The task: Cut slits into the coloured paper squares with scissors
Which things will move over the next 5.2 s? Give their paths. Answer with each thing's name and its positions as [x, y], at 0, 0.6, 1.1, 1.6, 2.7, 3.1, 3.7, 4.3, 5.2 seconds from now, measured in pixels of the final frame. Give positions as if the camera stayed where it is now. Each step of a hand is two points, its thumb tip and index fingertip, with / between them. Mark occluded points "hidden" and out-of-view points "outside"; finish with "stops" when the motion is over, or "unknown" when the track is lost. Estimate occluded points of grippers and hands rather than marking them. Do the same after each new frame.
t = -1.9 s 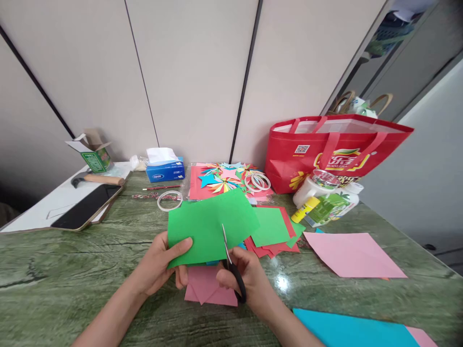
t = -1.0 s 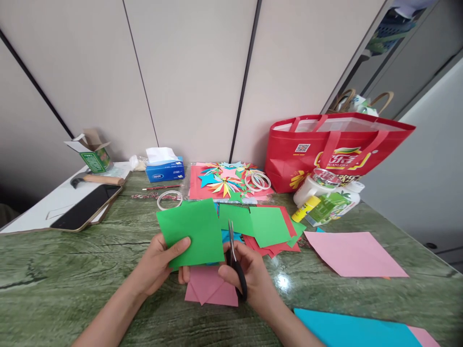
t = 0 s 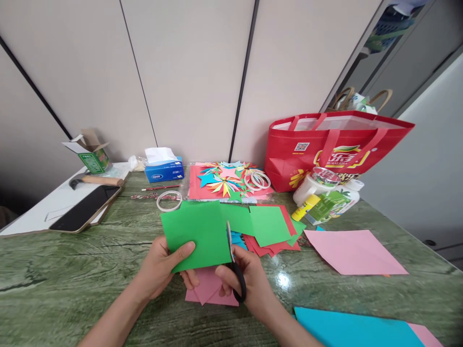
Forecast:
black-handled scissors: [234, 264] [288, 220] [244, 237] [244, 235] [256, 238] [252, 242] [223, 264] stops
green paper square: [198, 237] [257, 205] [268, 218] stops
green paper square: [238, 218] [238, 218] [238, 218] [238, 218] [205, 241] [202, 235] [179, 216] [184, 222] [183, 222]
left hand: [199, 247]/[197, 254] [197, 241]/[196, 229] [199, 245]/[201, 235] [204, 246]/[205, 237] [199, 245]/[192, 254] [207, 250]/[206, 271] [181, 236]/[185, 248] [190, 242]/[194, 262] [189, 243]/[194, 259]
right hand: [214, 272]/[221, 266] [275, 219]/[281, 214] [250, 238]/[242, 232] [256, 239]/[242, 232] [239, 239]/[247, 233] [234, 242]/[243, 237] [209, 283]/[210, 262] stops

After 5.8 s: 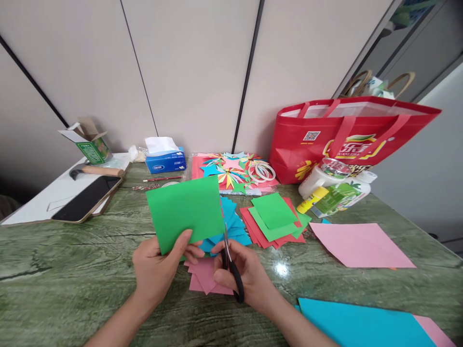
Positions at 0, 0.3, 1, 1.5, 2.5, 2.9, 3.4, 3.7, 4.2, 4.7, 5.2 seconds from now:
black-handled scissors: [229, 258] [230, 258] [229, 258] [230, 258] [233, 257] [233, 257] [252, 241] [290, 220] [297, 221] [300, 223] [264, 223]
green paper square: [185, 213] [186, 214] [187, 213] [187, 213] [193, 216] [193, 216] [210, 223] [254, 201] [276, 213] [283, 210] [283, 210]
creased green paper rectangle: [196, 201] [196, 201] [196, 201] [196, 201] [196, 201] [196, 201] [196, 201] [196, 201] [196, 201] [198, 201] [218, 216]
left hand: [191, 234]/[197, 251] [193, 235]/[197, 251] [192, 234]/[198, 250] [193, 235]/[198, 248] [197, 237]/[202, 251] [197, 237]/[201, 250] [208, 243]/[206, 264] [197, 235]/[202, 227] [196, 230]/[197, 218] [196, 232]/[196, 212] [191, 245]/[197, 225]
right hand: [213, 278]/[214, 256] [213, 278]/[215, 256] [213, 277]/[215, 257] [211, 276]/[217, 262] [213, 276]/[219, 260] [213, 273]/[220, 262] [230, 243]/[239, 240] [273, 214]/[281, 213] [285, 212]/[295, 211] [285, 215]/[300, 210] [258, 218]/[251, 211]

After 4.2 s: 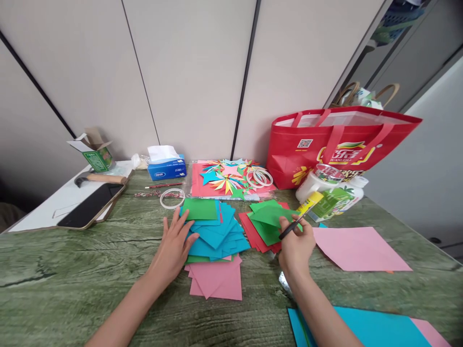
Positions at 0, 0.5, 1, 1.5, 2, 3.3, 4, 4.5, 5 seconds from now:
black-handled scissors: [294, 225] [295, 226] [261, 227] [262, 233] [258, 235] [257, 236] [268, 227] stops
creased green paper rectangle: [199, 209] [198, 206] [217, 220] [221, 213] [224, 225] [212, 219] [214, 221] [215, 224] [211, 224]
left hand: [197, 235]/[198, 223] [197, 237]/[197, 218] [192, 249]/[198, 229] [200, 244]/[199, 226] [212, 254]/[209, 233] [196, 233]/[197, 239] [190, 234]/[193, 221] [183, 224]/[186, 219] [185, 226]/[188, 228]
right hand: [282, 217]/[292, 216] [282, 219]/[295, 214] [256, 222]/[249, 216] [243, 234]/[250, 224] [240, 235]/[244, 225] [243, 234]/[244, 221] [251, 225]/[257, 216] [257, 223]/[264, 217] [255, 224]/[261, 216]

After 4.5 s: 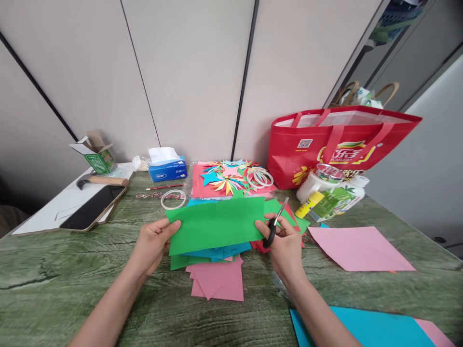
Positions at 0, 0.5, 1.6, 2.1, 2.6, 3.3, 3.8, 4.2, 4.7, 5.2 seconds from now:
black-handled scissors: [274, 225] [271, 226] [230, 264] [232, 261] stops
creased green paper rectangle: [216, 225] [212, 225] [208, 208] [215, 215] [215, 214] [216, 213] [215, 213] [218, 215] [220, 219] [220, 219]
left hand: [184, 225]/[187, 220] [186, 227]/[189, 229] [184, 224]/[179, 239] [189, 229]/[187, 239] [189, 231]/[186, 243] [189, 229]/[187, 240] [187, 229]/[182, 242] [190, 231]/[184, 245] [193, 233]/[187, 246] [192, 233]/[187, 247]
right hand: [258, 223]/[265, 218] [256, 225]/[262, 217] [219, 289]/[218, 259] [220, 278]/[219, 260] [219, 274]/[221, 261] [217, 268]/[221, 263] [215, 269]/[222, 265] [216, 279]/[220, 260] [216, 275]/[220, 258] [215, 269]/[222, 262]

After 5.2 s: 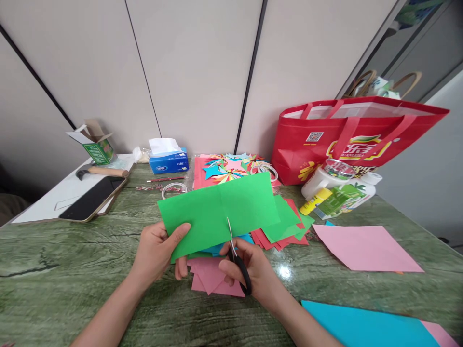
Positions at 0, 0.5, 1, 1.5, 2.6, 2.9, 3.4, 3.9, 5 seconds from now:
creased green paper rectangle: [222, 214] [222, 215] [228, 220] [228, 220] [228, 218] [230, 223] stops
left hand: [193, 227]/[187, 242] [194, 227]/[188, 241] [198, 232]/[192, 245] [198, 232]/[191, 247] [197, 232]/[200, 244] [202, 237]/[197, 253] [200, 235]/[198, 249] [201, 236]/[197, 246] [200, 236]/[196, 243]
right hand: [217, 265]/[223, 258] [216, 264]/[223, 263] [217, 268]/[228, 257] [217, 265]/[228, 261] [217, 263]/[233, 263] [218, 272]/[221, 253] [220, 267]/[222, 243] [222, 265]/[225, 248] [221, 260]/[226, 252]

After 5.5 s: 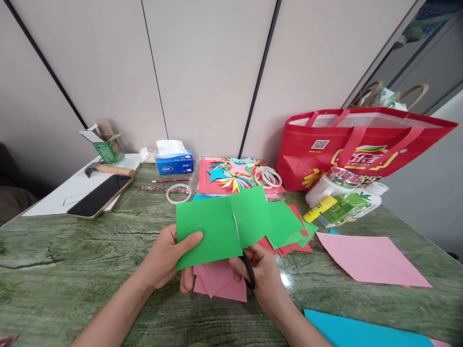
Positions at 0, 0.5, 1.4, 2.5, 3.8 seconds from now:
black-handled scissors: [242, 251] [242, 250] [242, 252] [243, 261] [281, 229]
creased green paper rectangle: [232, 227] [233, 227] [232, 227] [211, 221] [220, 226]
left hand: [206, 235]/[202, 241] [205, 234]/[201, 241] [202, 235]/[203, 241] [192, 216]/[206, 213] [195, 224]/[195, 217]
right hand: [226, 260]/[230, 254] [224, 261]/[232, 258] [225, 263]/[238, 261] [225, 275]/[230, 239] [264, 225]/[270, 218]

